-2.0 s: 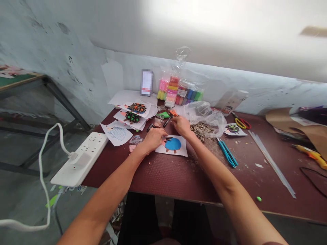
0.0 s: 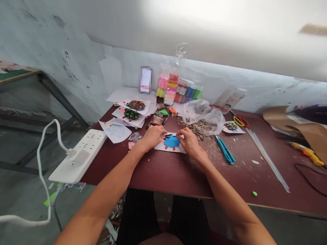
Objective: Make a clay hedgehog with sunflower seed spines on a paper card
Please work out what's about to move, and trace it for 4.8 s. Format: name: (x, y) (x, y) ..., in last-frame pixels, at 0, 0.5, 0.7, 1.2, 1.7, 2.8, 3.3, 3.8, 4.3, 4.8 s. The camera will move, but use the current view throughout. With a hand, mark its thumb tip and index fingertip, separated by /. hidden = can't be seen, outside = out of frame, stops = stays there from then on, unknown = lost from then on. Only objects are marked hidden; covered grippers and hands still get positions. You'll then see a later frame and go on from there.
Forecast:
right hand: (178, 136)/(175, 137) (176, 136)/(173, 138) (175, 135)/(173, 137) (174, 135)/(172, 138) (173, 135)/(171, 138) (172, 133)/(170, 135) (180, 124)/(178, 125) (179, 123)/(178, 125) (178, 136)/(178, 138) (177, 137)/(174, 138)

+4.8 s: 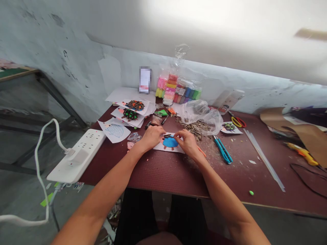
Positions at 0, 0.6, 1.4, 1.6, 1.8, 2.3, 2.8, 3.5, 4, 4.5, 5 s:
sunflower seed: hidden hidden hidden hidden hidden hidden hidden hidden hidden (180, 128) (176, 135)
left hand: (161, 134)/(165, 135) (161, 134)/(165, 135) (161, 134)/(166, 135) (162, 134)/(166, 135) (161, 135)/(166, 134) (159, 133)/(166, 132) (161, 131)/(163, 131) (163, 126)/(164, 128) stops
right hand: (175, 137)/(173, 138) (174, 137)/(171, 138) (172, 137)/(170, 138) (175, 135)/(172, 135) (182, 133)/(178, 133) (179, 134)/(178, 135) (179, 134)/(178, 135) (179, 122)/(176, 123) (178, 119)/(175, 120) (182, 129)/(178, 128) (179, 135)/(176, 135)

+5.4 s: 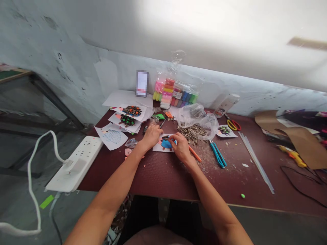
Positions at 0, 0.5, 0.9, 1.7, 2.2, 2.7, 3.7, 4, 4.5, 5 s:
sunflower seed: hidden hidden hidden hidden hidden hidden (170, 134) (169, 139) (166, 139) (165, 139)
right hand: (170, 140)/(167, 141) (168, 139)/(166, 141) (168, 139)/(166, 141) (167, 140)/(164, 141) (178, 131)/(175, 132) (180, 129)/(178, 130) (173, 135)/(169, 135) (170, 140)/(167, 142) (167, 140)/(165, 142) (166, 140)/(164, 142)

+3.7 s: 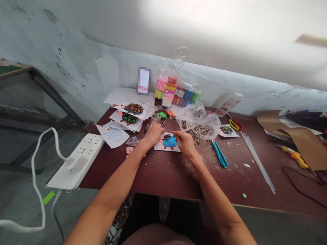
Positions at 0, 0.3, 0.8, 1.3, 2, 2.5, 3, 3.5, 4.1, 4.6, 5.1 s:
sunflower seed: (172, 133) (171, 138) (168, 138) (167, 138) (167, 138) (167, 138) (168, 138) (169, 137) (168, 137) hidden hidden
right hand: (175, 134)/(171, 134) (171, 139)/(169, 141) (169, 139)/(166, 141) (168, 139)/(165, 141) (167, 139)/(166, 142) (167, 139)/(165, 142) (168, 139)/(168, 142) (170, 137)/(169, 139) (170, 136)/(168, 138) (186, 127)/(186, 122) (183, 129)/(181, 129)

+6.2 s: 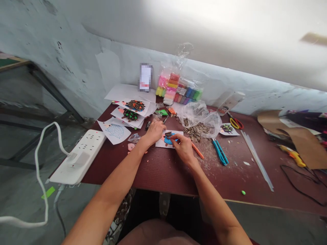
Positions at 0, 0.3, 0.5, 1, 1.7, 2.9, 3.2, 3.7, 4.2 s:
sunflower seed: hidden hidden hidden hidden hidden hidden (185, 127) (169, 139) (167, 138)
right hand: (171, 139)/(169, 140) (170, 138)/(167, 139) (168, 138)/(166, 139) (168, 138)/(167, 139) (171, 137)/(169, 136) (185, 128)/(183, 129) (186, 128)/(183, 128) (170, 139)/(167, 140) (168, 139)/(166, 139)

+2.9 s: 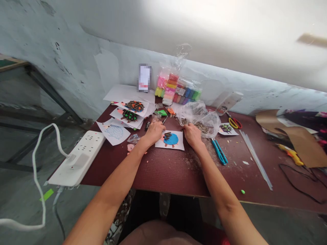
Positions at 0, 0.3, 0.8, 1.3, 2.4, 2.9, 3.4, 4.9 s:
sunflower seed: hidden (185, 127) (168, 139) (167, 138) (168, 138) hidden hidden hidden
sunflower seed: hidden hidden hidden hidden hidden hidden (182, 129) (168, 140)
right hand: (185, 129)/(183, 130) (185, 128)/(182, 128) (170, 139)/(167, 140) (168, 139)/(165, 140) (169, 139)/(167, 140) (190, 130)/(186, 132) (184, 131)/(182, 131) (168, 141)/(165, 143)

